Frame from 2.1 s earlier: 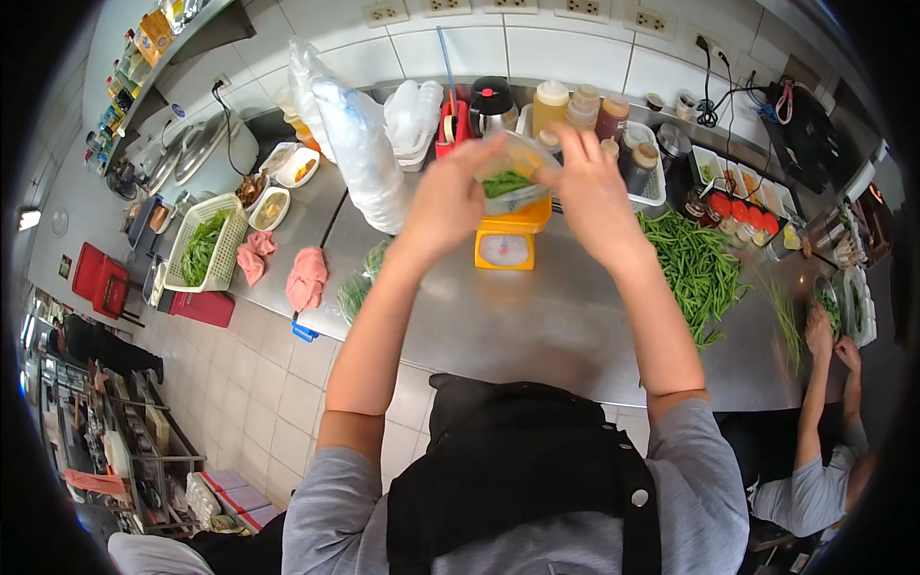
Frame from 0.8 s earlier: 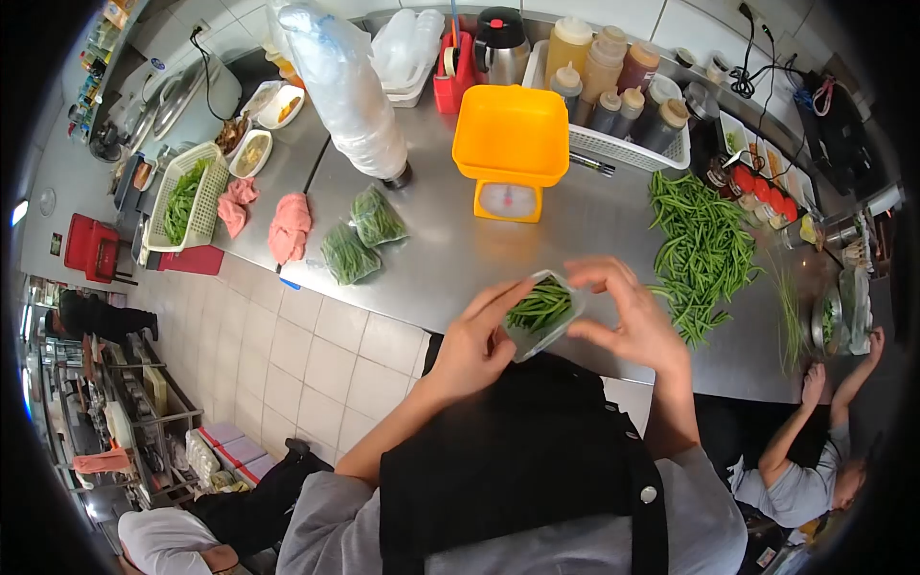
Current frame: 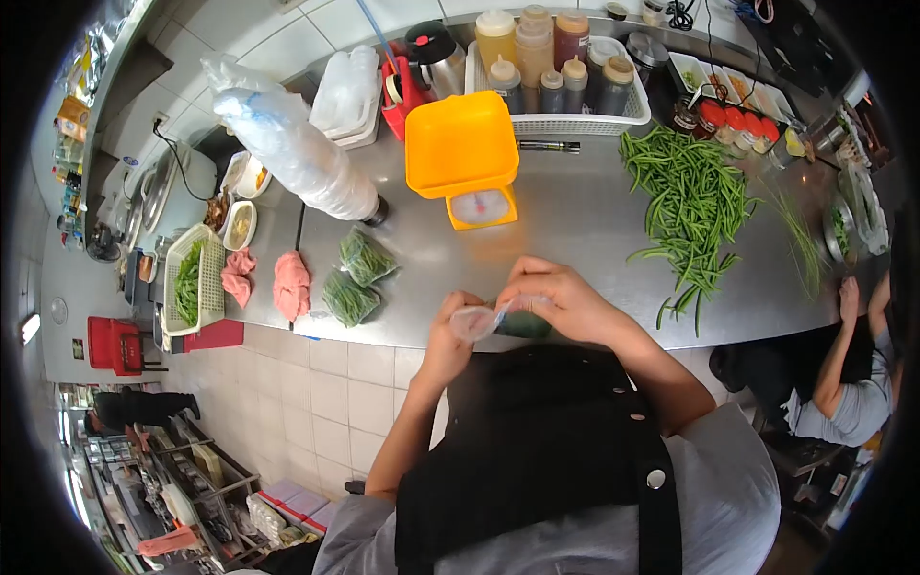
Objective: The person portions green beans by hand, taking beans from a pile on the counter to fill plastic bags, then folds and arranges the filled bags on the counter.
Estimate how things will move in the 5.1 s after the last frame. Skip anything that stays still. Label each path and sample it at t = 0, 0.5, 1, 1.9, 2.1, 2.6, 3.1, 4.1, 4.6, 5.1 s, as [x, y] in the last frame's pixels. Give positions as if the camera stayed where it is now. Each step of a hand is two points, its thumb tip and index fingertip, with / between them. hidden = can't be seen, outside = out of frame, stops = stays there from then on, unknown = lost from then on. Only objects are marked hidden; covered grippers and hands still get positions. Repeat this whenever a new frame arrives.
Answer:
clear plastic bag of green beans: [512, 321] [498, 313] [499, 315] [489, 295] [464, 297] [493, 312] [516, 309] [487, 280] [482, 280] [503, 311]
left hand: [492, 323]/[491, 310] [474, 320]/[472, 315] [507, 331]/[485, 278] [465, 290]/[479, 299] [433, 282]/[455, 267] [464, 283]/[476, 265] [506, 311]/[505, 319] [489, 300]/[492, 288] [473, 304]/[464, 293] [481, 320]/[492, 308]
right hand: [513, 310]/[502, 305] [509, 305]/[496, 290] [509, 305]/[488, 274] [504, 263]/[498, 254] [500, 308]/[485, 273] [485, 293]/[469, 308] [507, 254]/[504, 248] [493, 300]/[504, 312] [490, 309]/[487, 306] [498, 295]/[494, 296]

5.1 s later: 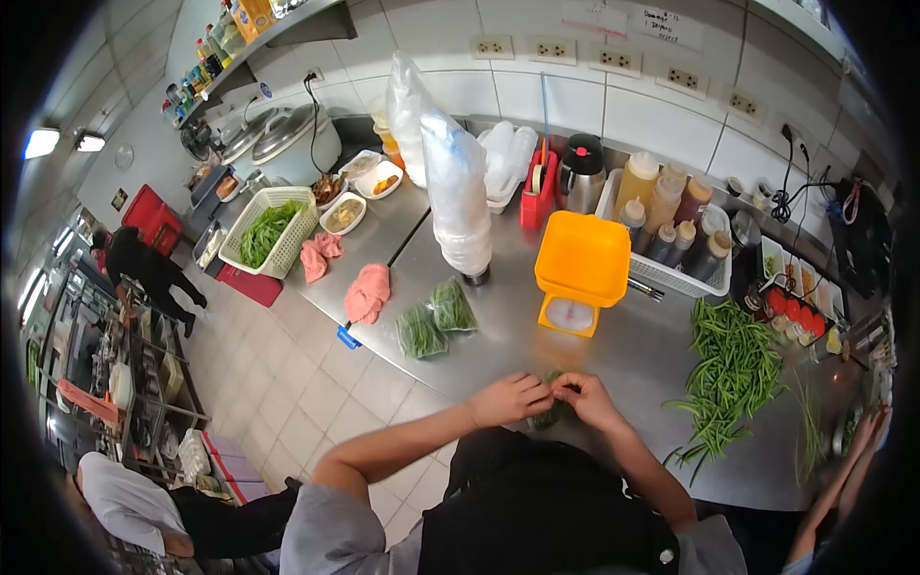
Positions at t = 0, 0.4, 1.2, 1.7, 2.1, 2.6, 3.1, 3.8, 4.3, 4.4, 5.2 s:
clear plastic bag of green beans: [548, 405] [541, 415] [526, 385] [547, 393] [559, 399] [542, 408] [418, 284] stops
clear plastic bag: hidden hidden hidden hidden hidden hidden hidden [462, 142] [384, 143] [411, 254] [543, 364]
left hand: [533, 404]/[547, 398] [535, 412]/[546, 405] [540, 388]/[544, 401] [550, 388]/[545, 384] [559, 388]/[560, 380] [540, 398]/[546, 392] [418, 300]/[421, 286] [478, 134]/[470, 129] [273, 79]/[274, 70] [297, 123]/[305, 95] [540, 437]/[548, 423]
right hand: [555, 390]/[551, 389] [555, 395]/[550, 383] [546, 390]/[549, 386] [558, 383]/[556, 382] [569, 382]/[566, 390] [556, 400]/[555, 411] [586, 383]/[579, 392] [639, 396]/[632, 396] [698, 451]/[725, 444] [687, 446]/[713, 442] [697, 329]/[738, 302]

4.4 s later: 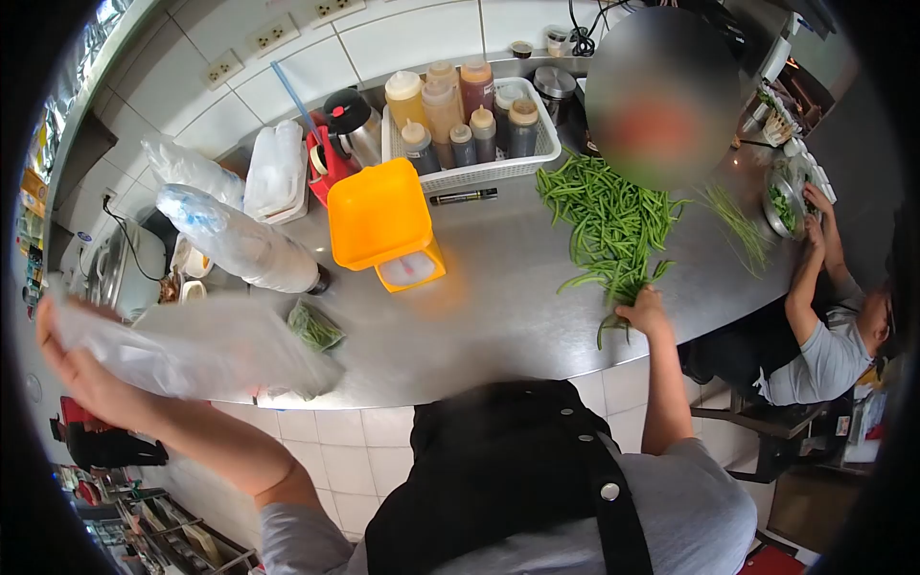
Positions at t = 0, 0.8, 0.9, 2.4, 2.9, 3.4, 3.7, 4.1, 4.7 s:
clear plastic bag: [194, 349] [406, 335] [407, 336] [392, 322] [392, 322] [387, 324] [389, 322] [379, 317] [392, 316]
pile of green beans: [615, 230] [612, 222] [611, 220] [591, 244] stops
handful of green beans: hidden hidden hidden [532, 298] [522, 298] [550, 265] [532, 278] [451, 324] [464, 350]
left hand: [60, 329]/[53, 299] [450, 402]/[448, 384] [453, 406]/[450, 388] [419, 354]/[420, 349] [417, 353]/[421, 342] [414, 351]/[416, 342] [417, 353]/[419, 341] [415, 352]/[409, 319] [439, 372]/[434, 316]
right hand: [614, 311]/[639, 292] [552, 202]/[582, 153] [551, 205]/[581, 155] [557, 305]/[527, 278] [538, 292]/[519, 279] [520, 280]/[532, 265] [514, 283]/[523, 275] [441, 334]/[442, 316] [418, 323]/[424, 333]

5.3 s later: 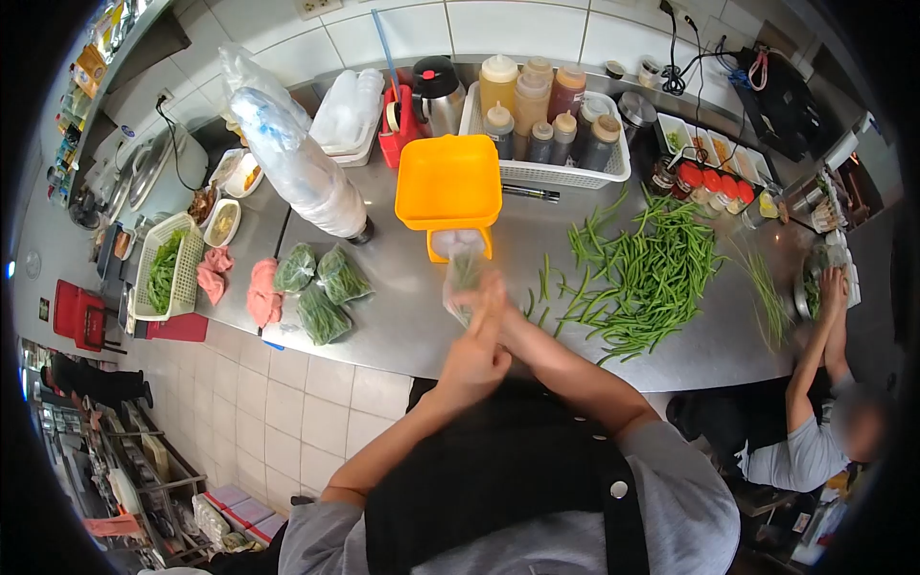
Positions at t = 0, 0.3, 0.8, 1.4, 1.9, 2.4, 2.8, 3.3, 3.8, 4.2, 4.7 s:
clear plastic bag: [466, 280] [472, 283] [442, 287] [453, 299] [451, 300] [473, 308] [462, 292] [457, 296] stops
handful of green beans: hidden hidden [530, 322] [560, 305] [565, 290] [476, 309] hidden hidden hidden hidden hidden
handful of green beans: hidden hidden hidden hidden hidden hidden hidden [593, 234] [580, 287] [572, 278] [554, 315]
left hand: [491, 347]/[491, 281] [470, 322]/[476, 256] [425, 320]/[430, 243] [462, 329]/[462, 265] [470, 333]/[472, 269] [494, 364]/[528, 311] [447, 322]/[426, 254] [447, 328]/[432, 260] [467, 334]/[465, 266] [472, 336]/[473, 266] [485, 334]/[493, 269]
right hand: [451, 289]/[449, 283] [454, 298]/[453, 281] [521, 291]/[532, 268] [553, 319]/[576, 274] [565, 295]/[566, 280] [474, 277]/[466, 291] [506, 274]/[483, 274] [570, 225]/[589, 210] [565, 299]/[608, 265] [567, 297]/[577, 270] [550, 316]/[529, 306]

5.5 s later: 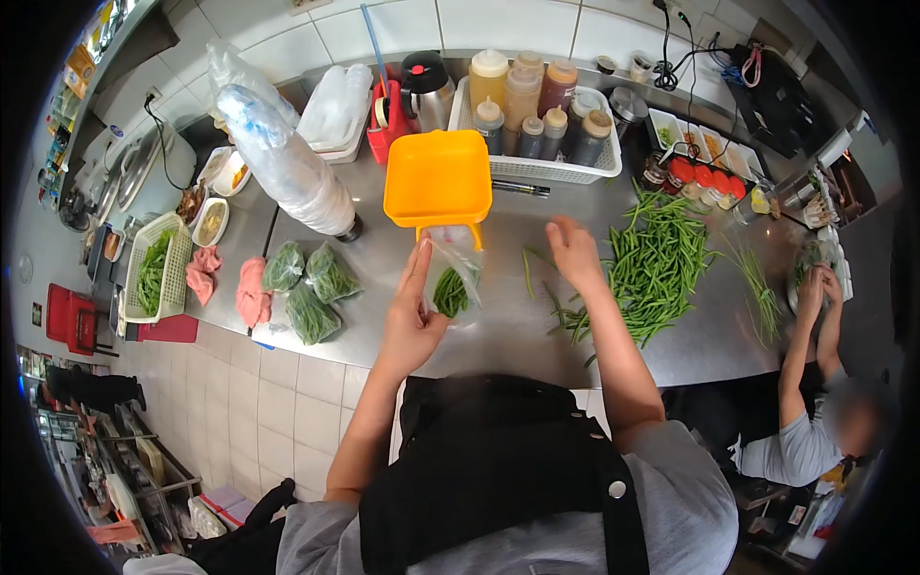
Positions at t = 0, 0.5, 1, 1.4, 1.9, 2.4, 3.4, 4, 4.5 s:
clear plastic bag: [453, 287] [468, 300] [469, 303] [472, 299] [472, 296] [471, 298] [493, 283] [495, 293] [491, 295]
handful of green beans: hidden [598, 312] [583, 318] [576, 307] [606, 249] [603, 230] hidden hidden hidden
handful of green beans: hidden hidden hidden hidden hidden hidden hidden [600, 306] [593, 280]
left hand: [435, 317]/[421, 239] [475, 337]/[484, 264] [480, 344]/[486, 272] [485, 337]/[496, 268] [491, 331]/[501, 264] [493, 335]/[500, 269] [497, 331]/[510, 264] [488, 329]/[501, 257] [491, 333]/[502, 261]
right hand: [545, 232]/[554, 221] [534, 283]/[534, 267] [593, 343]/[582, 286] [587, 317]/[579, 293] [590, 253]/[587, 245] [585, 234]/[578, 234] [488, 269]/[476, 266] [617, 353]/[590, 300] [603, 289]/[600, 268]

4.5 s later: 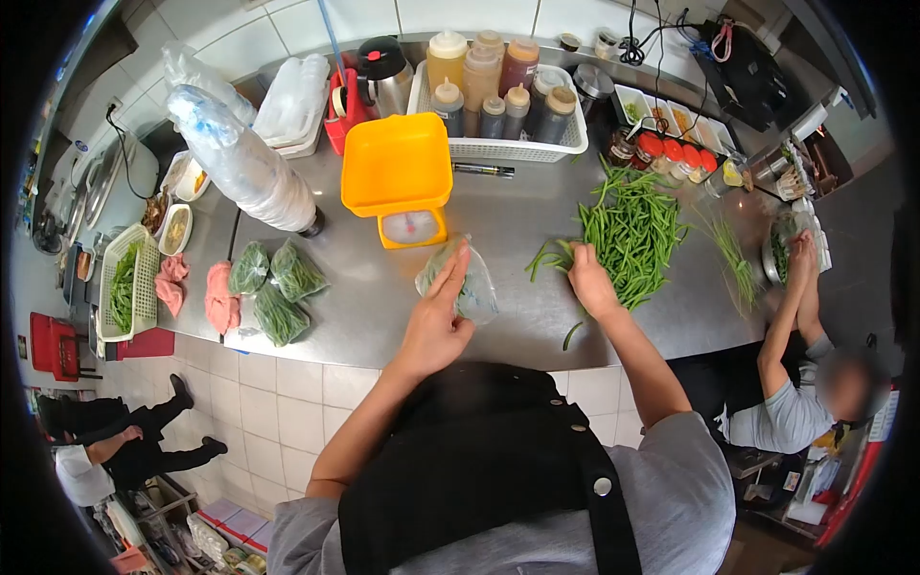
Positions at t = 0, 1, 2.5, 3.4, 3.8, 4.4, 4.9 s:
clear plastic bag: [457, 282] [449, 276] [472, 259] [470, 254] [484, 266] [461, 265] [438, 275]
handful of green beans: [563, 259] [534, 335] [482, 308] hidden hidden hidden hidden
left hand: [461, 321]/[466, 245] [477, 326]/[496, 260] [476, 291]/[470, 272] [467, 251]/[458, 234] [480, 260]/[479, 235] [454, 281]/[464, 218] [476, 313]/[481, 279]
right hand: [574, 268]/[570, 246] [498, 321]/[483, 309] [472, 263]/[462, 257] [470, 281]/[462, 271] [489, 276]/[497, 282] [604, 212]/[622, 202] [607, 241]/[621, 223]

